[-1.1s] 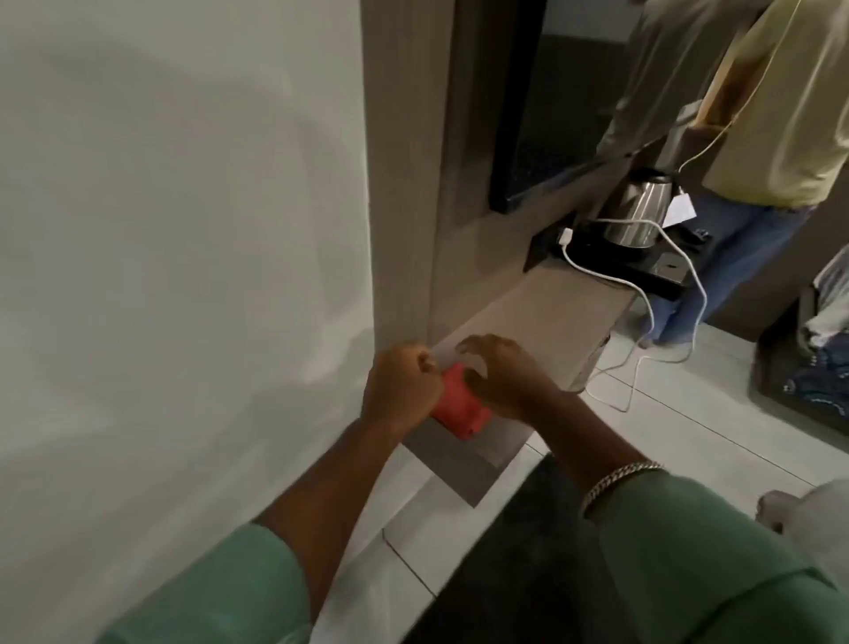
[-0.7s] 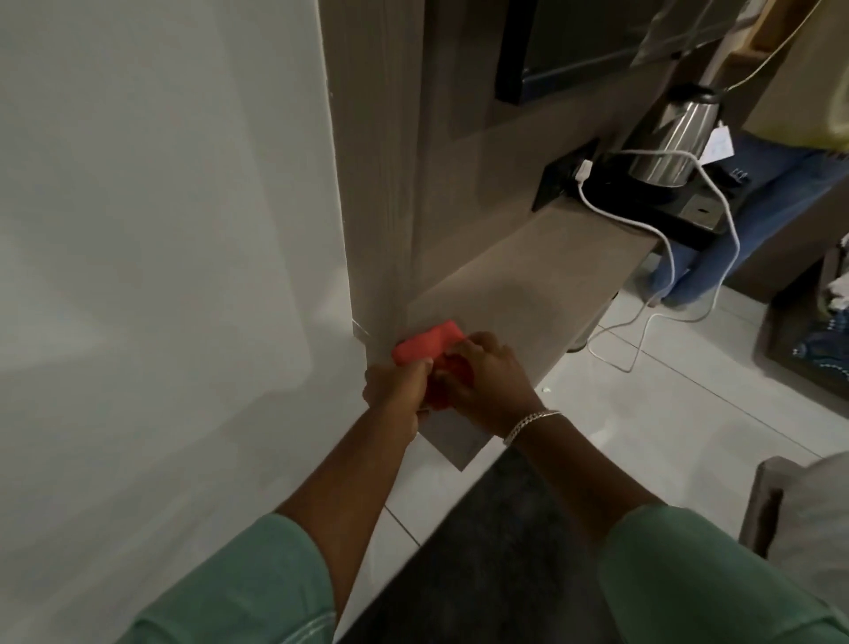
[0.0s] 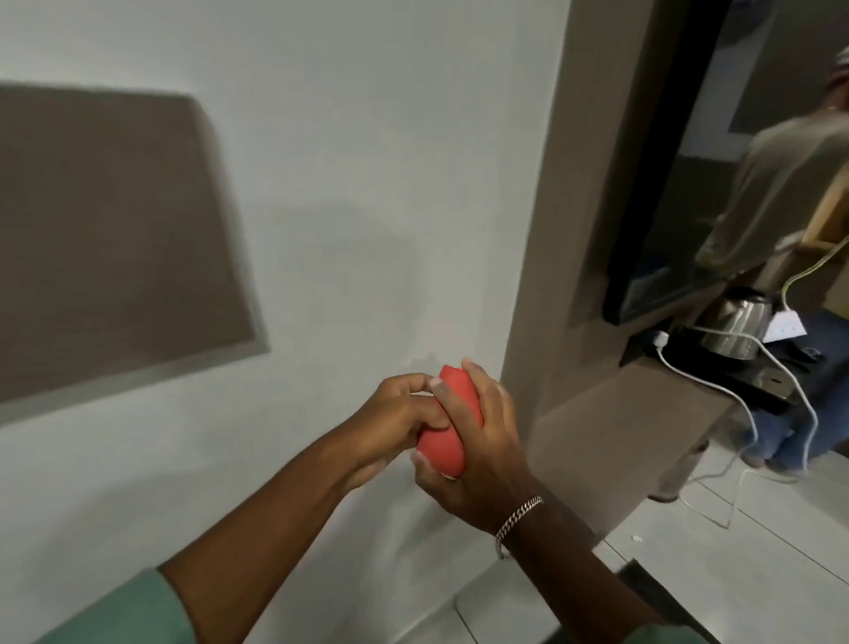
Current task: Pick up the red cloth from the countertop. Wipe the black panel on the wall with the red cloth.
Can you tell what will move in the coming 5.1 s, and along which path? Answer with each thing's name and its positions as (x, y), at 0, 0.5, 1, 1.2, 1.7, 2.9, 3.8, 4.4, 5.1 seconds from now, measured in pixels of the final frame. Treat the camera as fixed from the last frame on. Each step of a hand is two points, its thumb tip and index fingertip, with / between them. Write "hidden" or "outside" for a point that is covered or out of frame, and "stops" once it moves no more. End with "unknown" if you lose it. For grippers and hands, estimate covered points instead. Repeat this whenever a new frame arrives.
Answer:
folded red cloth: (450, 420) outside outside outside outside outside outside outside outside
right hand: (402, 451)/(422, 374) outside outside outside outside outside outside outside outside

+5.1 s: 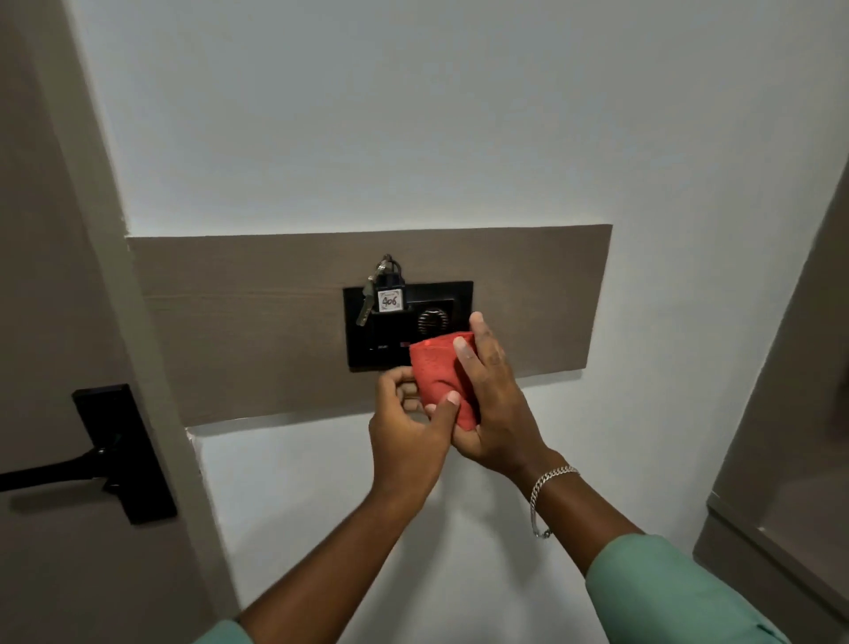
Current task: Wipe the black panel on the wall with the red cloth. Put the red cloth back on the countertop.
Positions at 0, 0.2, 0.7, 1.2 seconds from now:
folded red cloth: (444, 376) (533, 410) (777, 521) (802, 543)
left hand: (450, 394)/(426, 373) (526, 412)/(521, 392) (779, 529)/(774, 514) (808, 571)/(782, 544)
right hand: (431, 404)/(459, 333) (513, 440)/(554, 353) (814, 533)/(803, 524) (837, 541)/(827, 540)

